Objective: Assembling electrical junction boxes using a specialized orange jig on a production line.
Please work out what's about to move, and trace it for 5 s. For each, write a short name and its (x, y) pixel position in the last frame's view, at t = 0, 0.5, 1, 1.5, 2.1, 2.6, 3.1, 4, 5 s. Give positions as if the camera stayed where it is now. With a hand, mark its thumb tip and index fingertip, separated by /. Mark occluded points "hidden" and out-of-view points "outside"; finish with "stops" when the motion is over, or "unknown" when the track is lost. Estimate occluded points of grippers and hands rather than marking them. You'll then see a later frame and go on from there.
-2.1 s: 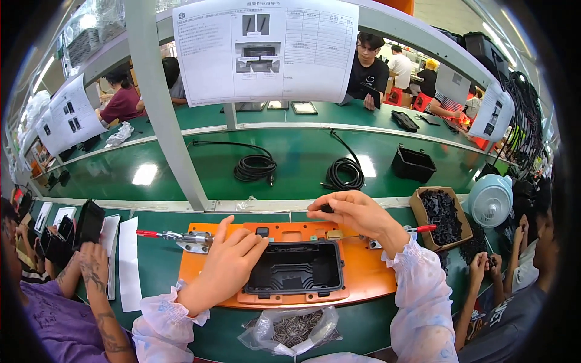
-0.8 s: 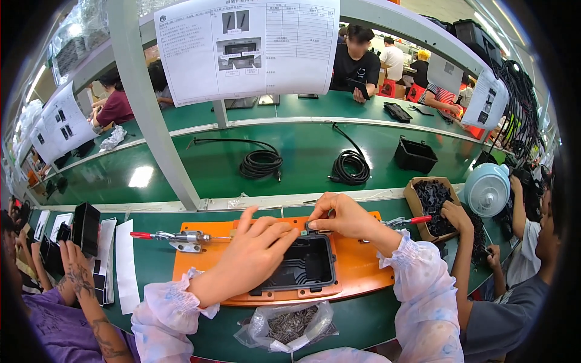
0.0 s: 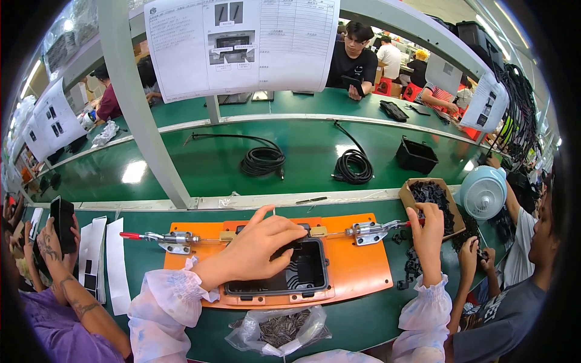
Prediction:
red-handled toggle clamp lever: (418, 221) (412, 223) (405, 195) (364, 221) stops
red-handled toggle clamp lever: (131, 235) (131, 235) (131, 235) (131, 235) (134, 235) (132, 236) (127, 217) (121, 224) (122, 220)
left hand: (287, 253)/(301, 236) (293, 252)/(301, 239) (297, 255)/(304, 240) (226, 219)/(223, 184) (131, 228)/(122, 227) (125, 228)/(120, 225) (116, 210)/(113, 195) (109, 214)/(109, 201) (112, 211)/(111, 196)
right hand: (408, 213)/(417, 206) (423, 208)/(418, 203) (391, 182)/(387, 166) (303, 238)/(295, 210) (263, 258)/(247, 236) (265, 259)/(246, 239) (265, 257)/(249, 239) (266, 259)/(249, 242) (253, 257)/(253, 229)

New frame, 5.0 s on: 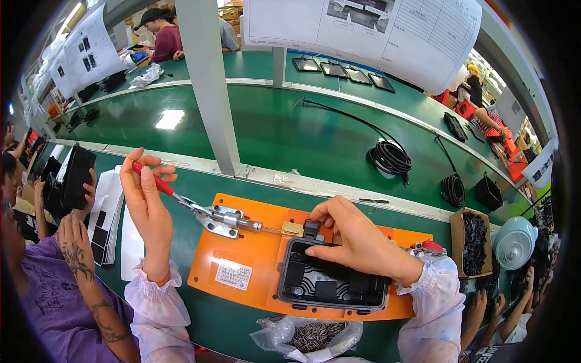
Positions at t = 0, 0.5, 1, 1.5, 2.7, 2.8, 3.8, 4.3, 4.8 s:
left hand: (144, 168)/(144, 148) (145, 168)/(144, 148) (143, 169)/(142, 148) (142, 169)/(141, 150) (133, 177)/(133, 156) (134, 177)/(134, 156) (136, 176)/(135, 155) (136, 177)/(136, 157) (143, 176)/(142, 156)
right hand: (311, 256)/(317, 223) (313, 237)/(319, 225) (311, 236)/(318, 226) (315, 253)/(312, 226) (321, 256)/(318, 232) (320, 262)/(317, 234) (313, 246)/(313, 229) (317, 249)/(314, 231) (315, 258)/(313, 235)

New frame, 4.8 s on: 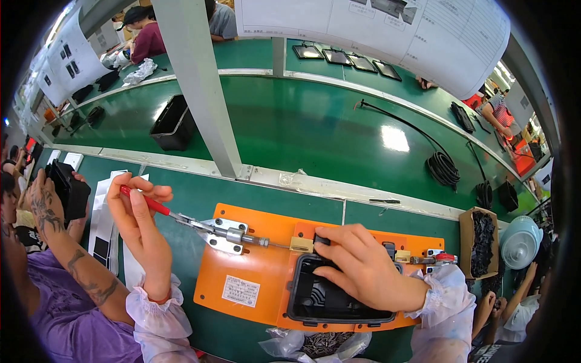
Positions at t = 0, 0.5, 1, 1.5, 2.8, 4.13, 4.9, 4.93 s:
left hand: (131, 194)/(129, 170) (120, 194)/(116, 168) (121, 193)/(118, 168) (122, 195)/(118, 169) (120, 193)/(115, 171) stops
right hand: (325, 271)/(323, 247) (324, 268)/(321, 236) (323, 271)/(323, 237) (322, 273)/(322, 241) (324, 266)/(327, 242) (321, 248)/(320, 233) (327, 267)/(323, 244) (328, 274)/(323, 249)

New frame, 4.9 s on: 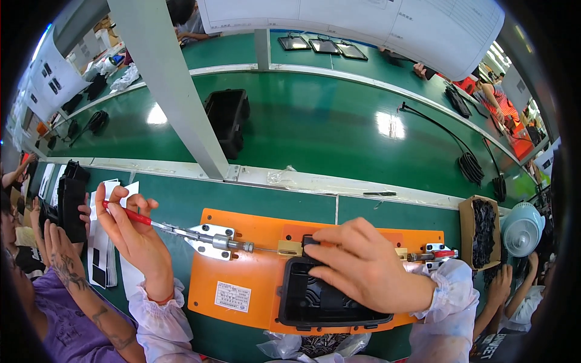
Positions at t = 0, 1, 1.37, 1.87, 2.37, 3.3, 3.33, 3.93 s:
right hand: (322, 274)/(315, 249) (329, 275)/(318, 248) (328, 277)/(315, 253) (327, 274)/(325, 242) (328, 275)/(325, 251) (316, 265)/(313, 236) (316, 264)/(313, 237) (319, 252)/(318, 241)

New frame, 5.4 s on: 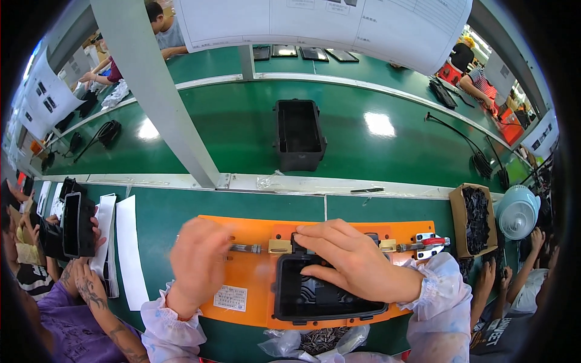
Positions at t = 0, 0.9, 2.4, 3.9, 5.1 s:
black plastic junction box: (330, 287) (330, 287) (270, 155) (427, 148) (427, 148)
black plastic junction box: (300, 133) (300, 133) (404, 153) (310, 265) (332, 283)
red-handled toggle clamp lever: (433, 241) (441, 231) hidden (466, 238) (466, 238)
left hand: (220, 241)/(227, 226) (129, 209)/(132, 198) (242, 217)/(242, 209) (305, 336)/(328, 302) (195, 232)/(193, 220)
right hand: (311, 272)/(303, 237) (429, 221)/(439, 199) (434, 177)/(437, 166) (433, 267)/(440, 258) (364, 215)/(359, 200)

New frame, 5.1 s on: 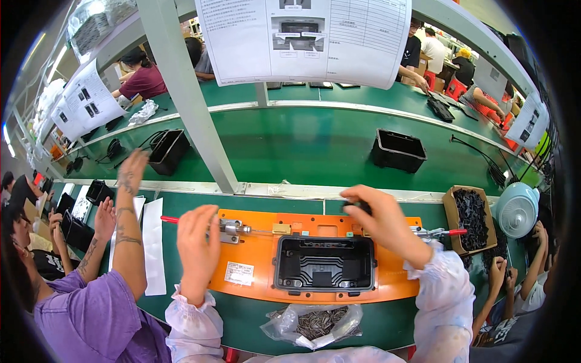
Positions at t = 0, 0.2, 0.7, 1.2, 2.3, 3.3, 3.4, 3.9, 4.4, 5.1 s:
small black plastic latch: (350, 205) (310, 214) (298, 226) stops
small black plastic latch: (363, 208) (329, 211) (317, 219) (312, 222) (344, 206) (374, 228) (374, 226) (364, 222) (358, 231) (357, 232)
left hand: (217, 220)/(216, 211) (200, 224)/(200, 216) (306, 341)/(324, 328) (311, 338)/(323, 330) (276, 233)/(278, 226) (317, 343)/(337, 331) (315, 337)/(331, 326) (317, 333)/(323, 328) (314, 334)/(327, 327) (313, 334)/(327, 327)
right hand: (353, 208)/(348, 196) (313, 216)/(313, 207) (299, 228)/(300, 220) (299, 232)/(297, 221) (342, 211)/(334, 202) (378, 228)/(369, 219) (375, 227)/(366, 220) (363, 220)/(359, 214) (362, 232)/(353, 226) (360, 233)/(349, 231)

